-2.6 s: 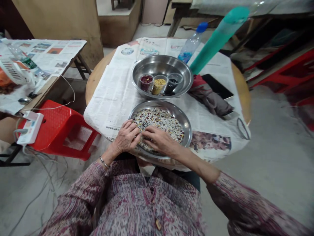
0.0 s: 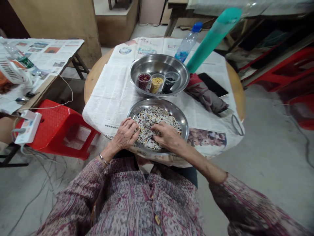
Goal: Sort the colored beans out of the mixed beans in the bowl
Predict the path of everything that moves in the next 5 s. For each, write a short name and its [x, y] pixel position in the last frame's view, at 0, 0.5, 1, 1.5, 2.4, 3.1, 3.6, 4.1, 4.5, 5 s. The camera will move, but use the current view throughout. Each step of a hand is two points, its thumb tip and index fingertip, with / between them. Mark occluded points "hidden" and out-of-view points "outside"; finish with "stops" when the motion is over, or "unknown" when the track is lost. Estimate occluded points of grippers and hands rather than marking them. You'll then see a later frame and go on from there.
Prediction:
left hand: [139, 130]/[140, 131] [137, 130]/[138, 130] [152, 138]/[154, 140] [165, 138]/[178, 122] [162, 139]/[162, 140] [159, 123]/[164, 125] [143, 131]/[144, 133] [160, 131]/[169, 119] [154, 126]/[157, 128] [149, 135]/[163, 128]
right hand: [155, 135]/[150, 130] [157, 122]/[153, 123] [166, 136]/[162, 137] [175, 140]/[170, 135] stops

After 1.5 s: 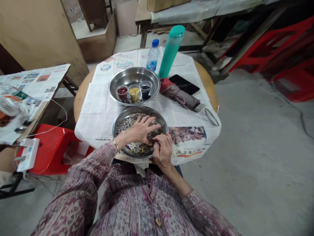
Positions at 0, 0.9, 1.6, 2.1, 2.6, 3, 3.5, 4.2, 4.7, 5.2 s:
left hand: [151, 142]/[159, 126] [146, 145]/[148, 145] [143, 130]/[148, 131] [129, 140]/[131, 141] [144, 137]/[149, 125] [139, 134]/[142, 134] [136, 142]/[146, 135] [136, 139]/[140, 141] [141, 132]/[145, 126] [150, 141]/[153, 144]

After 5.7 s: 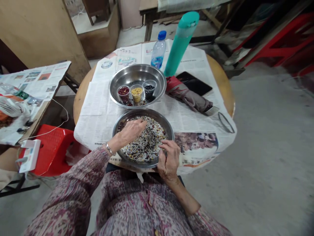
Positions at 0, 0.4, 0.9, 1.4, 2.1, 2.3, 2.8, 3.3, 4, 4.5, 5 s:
left hand: [143, 126]/[144, 127] [148, 144]/[153, 137] [134, 151]/[137, 149] [149, 143]/[150, 123] [136, 147]/[137, 148] [131, 145]/[135, 131] [138, 139]/[143, 137] [135, 159]/[136, 163] [134, 140]/[138, 138] [146, 138]/[152, 123] [125, 137]/[133, 136]
right hand: [162, 151]/[159, 146] [162, 151]/[158, 147] [161, 151]/[158, 147] [161, 151]/[159, 147] [151, 140]/[151, 134] [149, 142]/[151, 134] [147, 139]/[143, 137] [151, 155]/[150, 160] [147, 133]/[142, 131] [156, 137]/[151, 130] [154, 142]/[152, 135]

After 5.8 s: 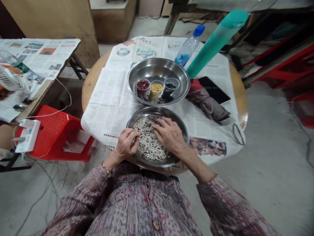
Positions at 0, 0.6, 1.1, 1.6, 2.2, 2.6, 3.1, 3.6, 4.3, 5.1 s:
left hand: [137, 138]/[140, 139] [137, 138]/[140, 139] [137, 138]/[139, 138] [136, 136]/[139, 136] [136, 137]/[140, 138] [136, 137]/[140, 137] [135, 136]/[139, 136] [136, 137]/[140, 138] [135, 136]/[139, 136] [163, 139]/[164, 140]
right hand: [155, 130]/[151, 127] [149, 158]/[147, 160] [155, 129]/[154, 124] [139, 147]/[136, 148] [162, 133]/[156, 132] [156, 141]/[150, 140] [145, 131]/[143, 131] [148, 146]/[144, 144] [141, 146]/[138, 143] [176, 143]/[169, 140]

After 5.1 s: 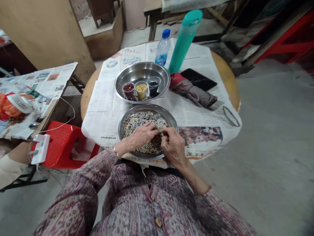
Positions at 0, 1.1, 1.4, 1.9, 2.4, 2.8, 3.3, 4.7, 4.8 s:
left hand: [155, 134]/[156, 135] [149, 127]/[146, 114] [154, 143]/[155, 139] [156, 123]/[157, 122] [152, 147]/[157, 138] [155, 127]/[155, 116] [152, 134]/[156, 136] [163, 130]/[170, 124] [163, 130]/[169, 124]
right hand: [166, 135]/[158, 133] [165, 137]/[161, 136] [170, 136]/[164, 132] [171, 136]/[166, 131] stops

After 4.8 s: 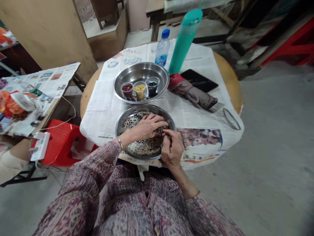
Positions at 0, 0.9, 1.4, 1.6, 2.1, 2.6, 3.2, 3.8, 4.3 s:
left hand: [160, 131]/[166, 125] [128, 140]/[130, 143] [129, 140]/[131, 142] [129, 140]/[131, 143] [128, 139]/[129, 142] [128, 140]/[130, 142] [128, 139]/[129, 142] [127, 138]/[129, 142] [126, 137]/[128, 135]
right hand: [166, 137]/[162, 131] [153, 134]/[155, 128] [153, 152]/[151, 156] [148, 150]/[141, 154] [136, 148]/[132, 148] [141, 125]/[138, 123] [147, 130]/[145, 128] [144, 126]/[139, 124] [139, 142]/[137, 142]

